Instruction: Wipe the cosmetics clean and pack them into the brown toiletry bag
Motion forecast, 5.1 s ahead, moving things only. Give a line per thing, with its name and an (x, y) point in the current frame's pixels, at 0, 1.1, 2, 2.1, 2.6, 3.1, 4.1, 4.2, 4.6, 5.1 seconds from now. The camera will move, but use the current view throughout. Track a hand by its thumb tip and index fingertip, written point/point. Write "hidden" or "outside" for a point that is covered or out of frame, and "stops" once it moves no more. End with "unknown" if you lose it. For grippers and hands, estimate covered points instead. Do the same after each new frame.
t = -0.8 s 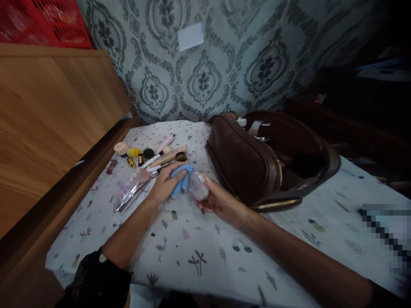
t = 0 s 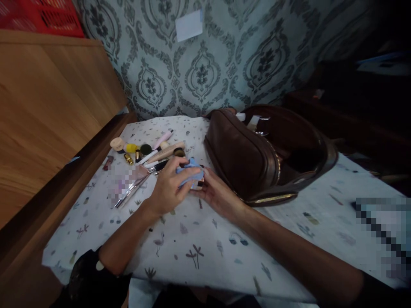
blue cleaning cloth: (191, 174) (184, 170) (183, 172) (183, 173) (183, 178) (177, 168) (191, 186) (189, 184) stops
round pink compact with clear lid: (198, 181) (207, 175) (199, 178) (199, 178) (203, 179) (196, 186) (202, 182) (200, 181) (203, 182) (209, 173)
left hand: (193, 177)/(201, 170) (181, 175)/(191, 175) (183, 172)/(191, 167) (183, 174)/(190, 170) (186, 180)/(193, 175) (178, 167)/(185, 159) (207, 198)/(198, 168) (209, 196)/(196, 169) (208, 197)/(199, 167) (207, 188)/(200, 161)
right hand: (202, 169)/(195, 168) (212, 165)/(195, 174) (202, 172)/(192, 169) (200, 177)/(194, 164) (189, 191)/(200, 166) (183, 198)/(188, 179) (211, 166)/(197, 184) (208, 170)/(198, 180) (212, 166)/(195, 177) (202, 182)/(194, 168)

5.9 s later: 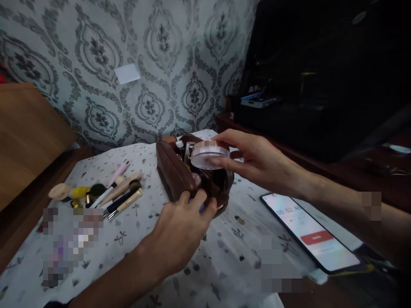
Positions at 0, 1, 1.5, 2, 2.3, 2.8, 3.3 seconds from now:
blue cleaning cloth: (201, 208) (194, 218) (190, 217) (189, 217) (190, 216) (193, 214) (195, 212)
round pink compact with clear lid: (210, 156) (205, 190) (205, 195) (209, 197) (209, 196) (210, 198) hidden
left hand: (196, 218)/(213, 197) (191, 220)/(213, 206) (186, 220)/(210, 206) (185, 218)/(203, 206) stops
right hand: (209, 157)/(207, 152) (205, 193)/(206, 193) (215, 202)/(221, 202) (221, 190)/(212, 200) (219, 191)/(214, 200) (218, 190)/(212, 200) (208, 200)/(206, 204)

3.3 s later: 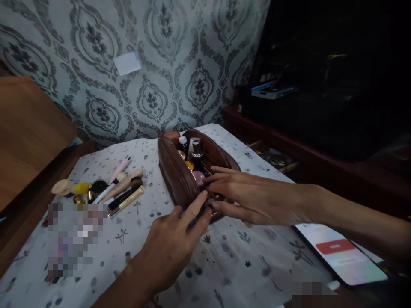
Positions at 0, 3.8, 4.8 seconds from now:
blue cleaning cloth: (198, 215) (113, 190) (89, 193)
left hand: (185, 224)/(206, 207) (116, 174)/(119, 171) (92, 184)/(95, 185)

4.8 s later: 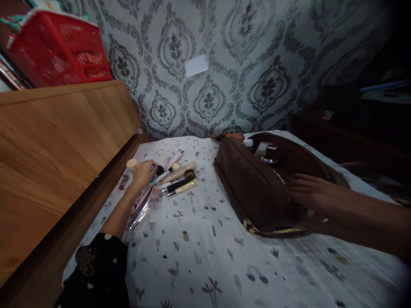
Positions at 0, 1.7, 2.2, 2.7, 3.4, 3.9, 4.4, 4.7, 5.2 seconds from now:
blue cleaning cloth: (153, 174) (194, 198) (209, 204) (205, 203) (200, 201) (190, 187) (157, 173) stops
small round black jar: (190, 175) (204, 199) hidden hidden (207, 197) stops
left hand: (157, 167)/(157, 168) (207, 202)/(201, 192) (217, 203)/(214, 195) (219, 196)/(210, 199) (209, 188)/(208, 190) (195, 184)/(196, 182) (156, 172)/(159, 169) (140, 167)/(144, 162) (153, 170)/(160, 163)

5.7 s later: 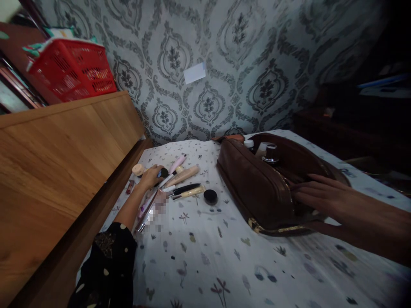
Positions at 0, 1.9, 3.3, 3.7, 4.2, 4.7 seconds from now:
blue cleaning cloth: (159, 175) (178, 183) hidden (258, 181) (258, 179) (253, 183)
left hand: (162, 178)/(164, 169) (190, 165)/(190, 157) unknown
right hand: (298, 212)/(291, 210) (303, 219)/(301, 215) (312, 221)/(303, 220) (315, 223)/(307, 221) (315, 224)/(302, 220) (316, 223)/(303, 219)

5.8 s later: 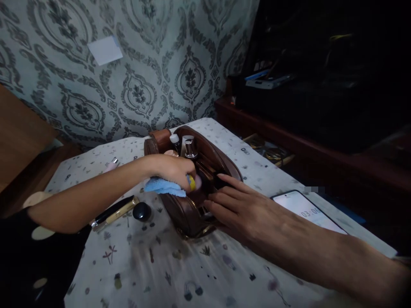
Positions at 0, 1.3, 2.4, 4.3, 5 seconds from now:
blue cleaning cloth: (165, 187) hidden (167, 189) (171, 176) (136, 240)
small yellow jar: (191, 182) hidden (193, 196) stops
right hand: (219, 217)/(206, 218) (225, 220)/(205, 218) (222, 220)/(201, 212) (206, 220)/(207, 214) (228, 245)/(238, 265)

